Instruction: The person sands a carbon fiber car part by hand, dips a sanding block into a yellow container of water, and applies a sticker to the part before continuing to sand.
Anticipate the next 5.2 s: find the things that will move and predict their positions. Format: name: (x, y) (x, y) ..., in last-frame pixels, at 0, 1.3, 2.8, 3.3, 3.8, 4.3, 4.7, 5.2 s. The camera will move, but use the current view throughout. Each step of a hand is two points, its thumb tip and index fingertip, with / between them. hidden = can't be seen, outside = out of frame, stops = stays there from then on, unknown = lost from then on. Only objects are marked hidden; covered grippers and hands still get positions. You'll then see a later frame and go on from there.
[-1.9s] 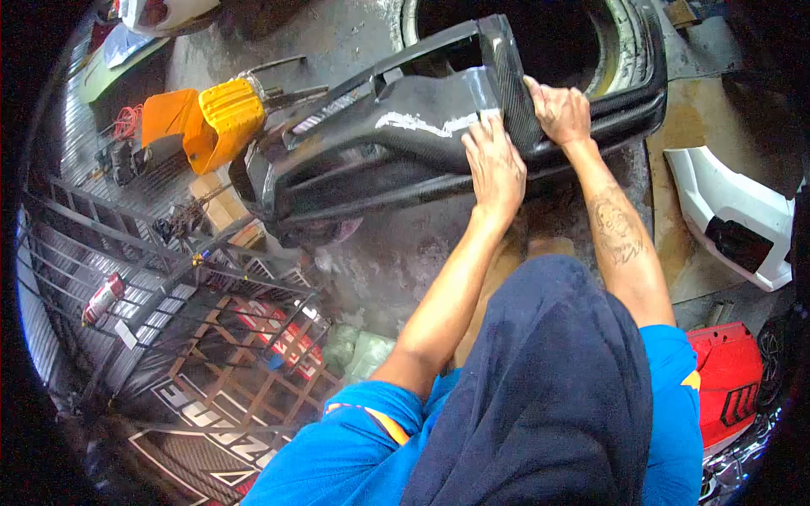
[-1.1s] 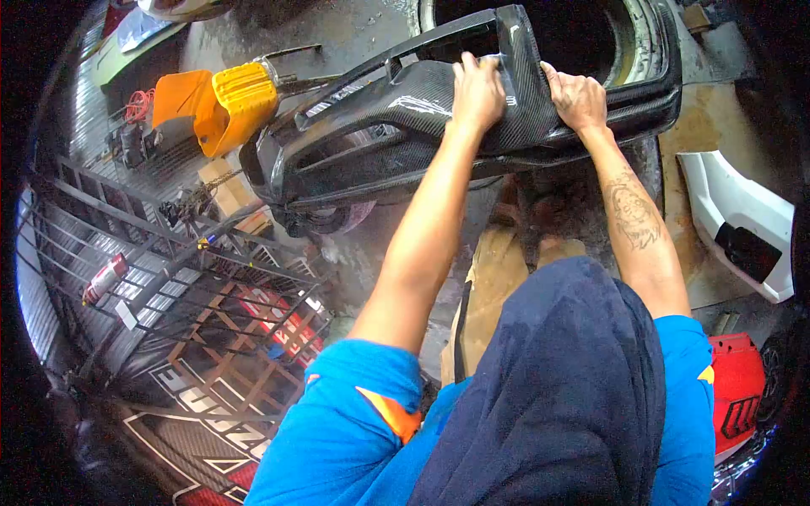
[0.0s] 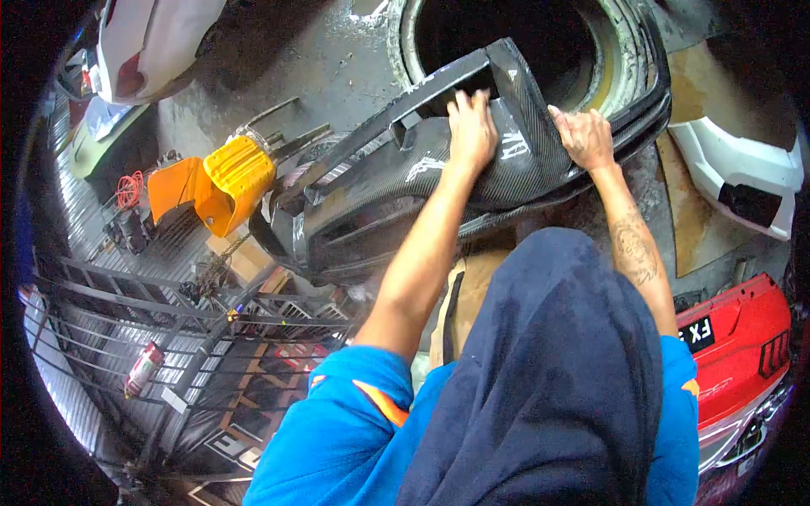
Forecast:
black sandpaper sheet: (476, 97) (479, 99) (246, 259) (212, 225) (190, 199) (471, 146) (482, 176) (462, 143)
left hand: (484, 109)/(484, 90) (490, 110)/(492, 92) (239, 260)/(237, 249) (224, 171)/(230, 161) (198, 205)/(188, 197) (476, 156)/(477, 142) (489, 191)/(491, 173) (465, 152)/(472, 139)
right hand: (554, 114)/(566, 128) (560, 107)/(568, 122) (584, 105)/(571, 86) (586, 125)/(625, 127) (577, 125)/(617, 127) (559, 130)/(583, 122) (560, 130)/(576, 125) unknown

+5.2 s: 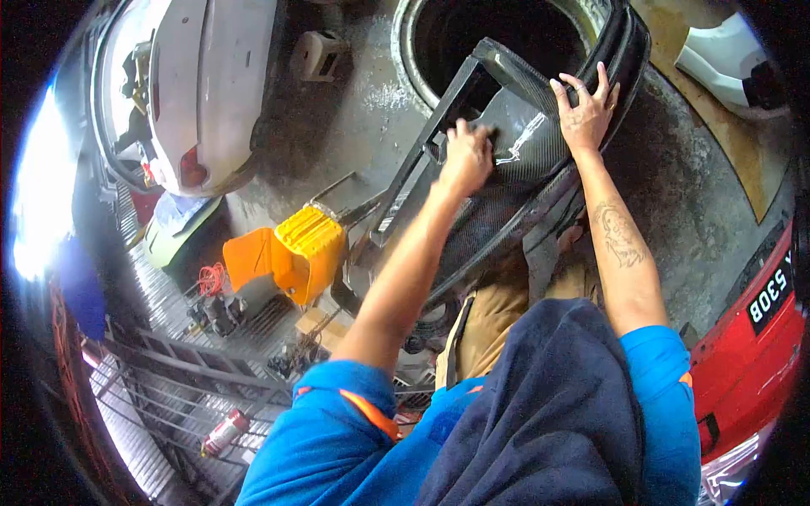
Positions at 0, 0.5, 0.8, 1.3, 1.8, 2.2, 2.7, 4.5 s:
black sandpaper sheet: (481, 133) (478, 136) (453, 204) (439, 284) (344, 294) (321, 302) (312, 273) (501, 256)
left hand: (487, 140)/(489, 127) (482, 145)/(485, 132) (448, 204)/(462, 190) (425, 292)/(435, 269) (343, 285)/(349, 285) (313, 299)/(316, 292) (303, 273)/(306, 267) (309, 245)/(307, 239)

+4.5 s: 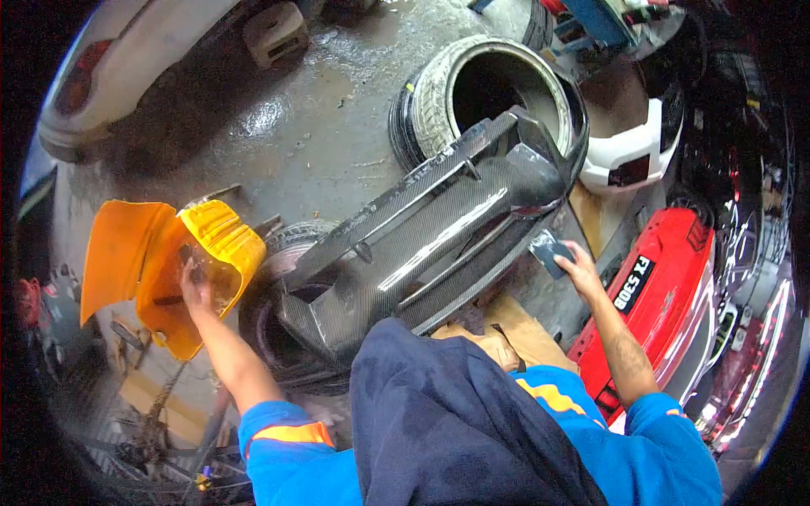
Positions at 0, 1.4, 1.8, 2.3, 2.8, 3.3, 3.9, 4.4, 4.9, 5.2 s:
black sandpaper sheet: (552, 254) (626, 312) (631, 331) (631, 322) (639, 327) (642, 329) (646, 334) (649, 341) (645, 345) (641, 344)
small black and yellow sanding block: (192, 263) (635, 290) (638, 307) (642, 302) (652, 306) (655, 309) hidden hidden (660, 332) (661, 335)
left hand: (199, 260)/(194, 250) (637, 302)/(632, 289) (645, 310)/(637, 298) (643, 312)/(636, 297) (656, 311)/(650, 305) (657, 312)/(653, 304) (665, 319)/(662, 308) (669, 324)/(665, 312) (661, 338)/(662, 322) (660, 342)/(663, 326)
right hand: (555, 255)/(556, 244) (633, 307)/(631, 291) (644, 318)/(643, 306) (649, 306)/(639, 308) (654, 308)/(648, 309) (660, 313)/(654, 311) (663, 316)/(657, 313) (665, 321)/(669, 318) (637, 351)/(643, 329) (631, 344)/(638, 323)

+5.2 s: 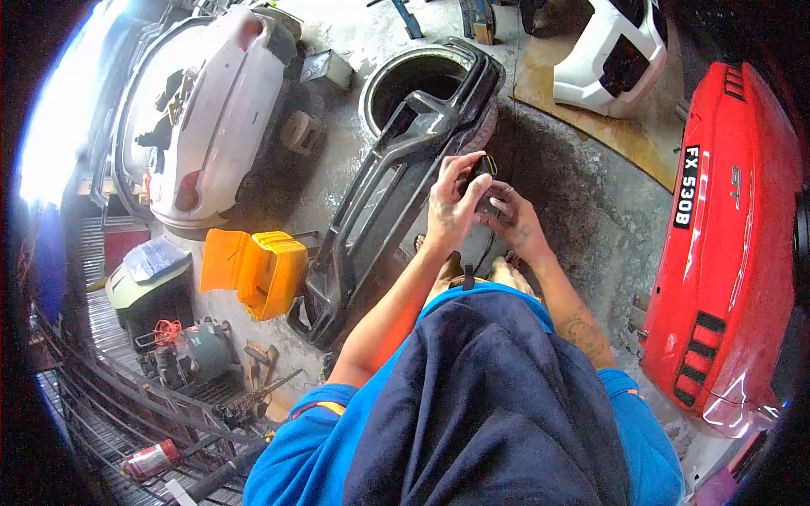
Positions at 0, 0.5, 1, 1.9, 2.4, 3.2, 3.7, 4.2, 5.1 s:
black sandpaper sheet: (489, 200) (484, 192) (481, 199) (487, 196) (477, 199) (462, 217) (461, 236) (481, 216) (474, 211)
small black and yellow sanding block: (486, 167) (471, 172) (457, 177) (445, 162) (455, 181) (458, 195) (460, 203) (465, 184) (441, 197)
left hand: (489, 178)/(483, 155) (486, 211)/(478, 173) (452, 194)/(439, 172) (447, 172)/(448, 156) (470, 188)/(474, 181) (454, 209)/(449, 190) (460, 210)/(468, 204) (471, 188)/(484, 180) (460, 186)/(482, 177)
right hand: (481, 208)/(488, 180) (511, 193)/(500, 177) (509, 206)/(497, 179) (519, 198)/(507, 177) (507, 225)/(497, 202) (489, 223)/(487, 215) (474, 247)/(474, 247) (499, 213)/(497, 216) (490, 212)/(492, 189)

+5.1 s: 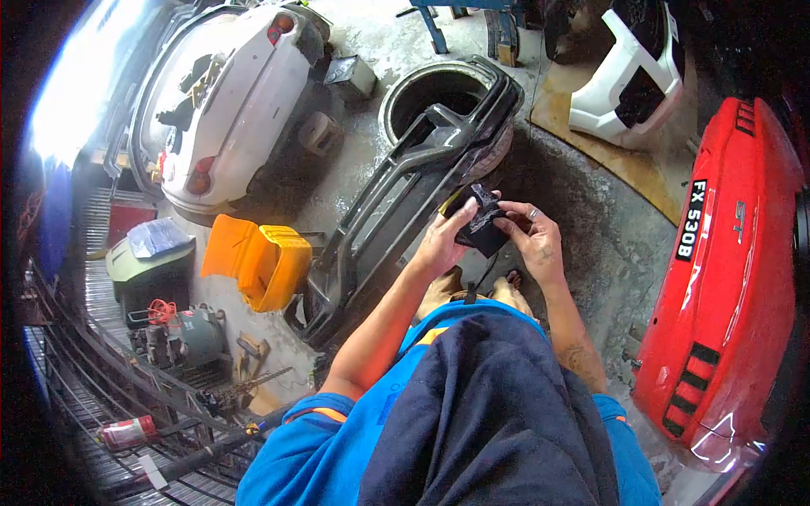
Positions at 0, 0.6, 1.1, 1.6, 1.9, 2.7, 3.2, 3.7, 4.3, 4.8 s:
black sandpaper sheet: (481, 220) (474, 212) (470, 219) (475, 216) (478, 219) (474, 213) (485, 220) (493, 202) (492, 194) (504, 197)
left hand: (470, 194)/(492, 188) (462, 193)/(479, 191) (472, 204)/(477, 207) (457, 190)/(476, 194) (468, 199)/(470, 197) (464, 187)/(479, 194) (474, 189)/(483, 202) (489, 183)/(497, 180) (485, 161)/(502, 168) (494, 156)/(509, 170)
right hand: (496, 223)/(500, 201) (500, 207)/(497, 192) (501, 216)/(497, 200) (502, 218)/(497, 198) (501, 220)/(495, 198) (500, 215)/(494, 192) (508, 216)/(500, 195) (522, 198)/(516, 179) (517, 192)/(514, 166) (527, 193)/(524, 167)

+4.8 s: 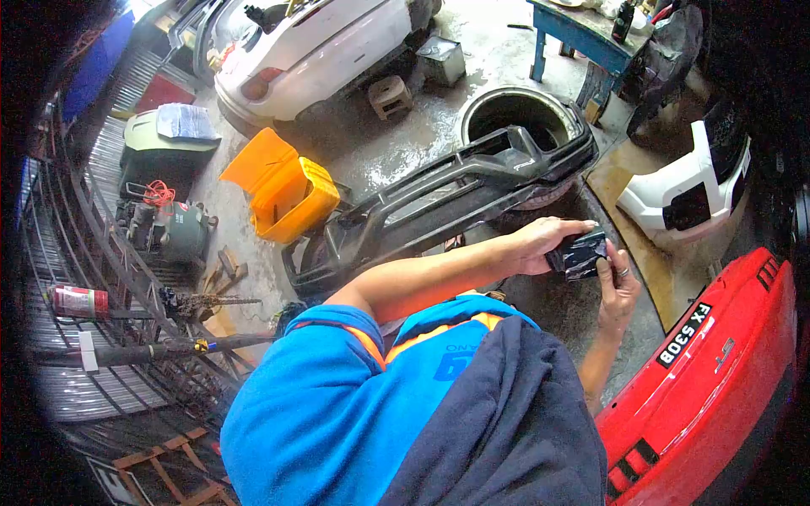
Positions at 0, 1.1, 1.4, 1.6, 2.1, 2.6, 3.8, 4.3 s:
black sandpaper sheet: (580, 253) (582, 253) (586, 260) (586, 260) (591, 258) (596, 256) (590, 261) (587, 256)
small black and yellow sanding block: hidden (558, 248) (592, 224) (594, 224) (585, 239) (576, 253) (566, 260) (562, 259)

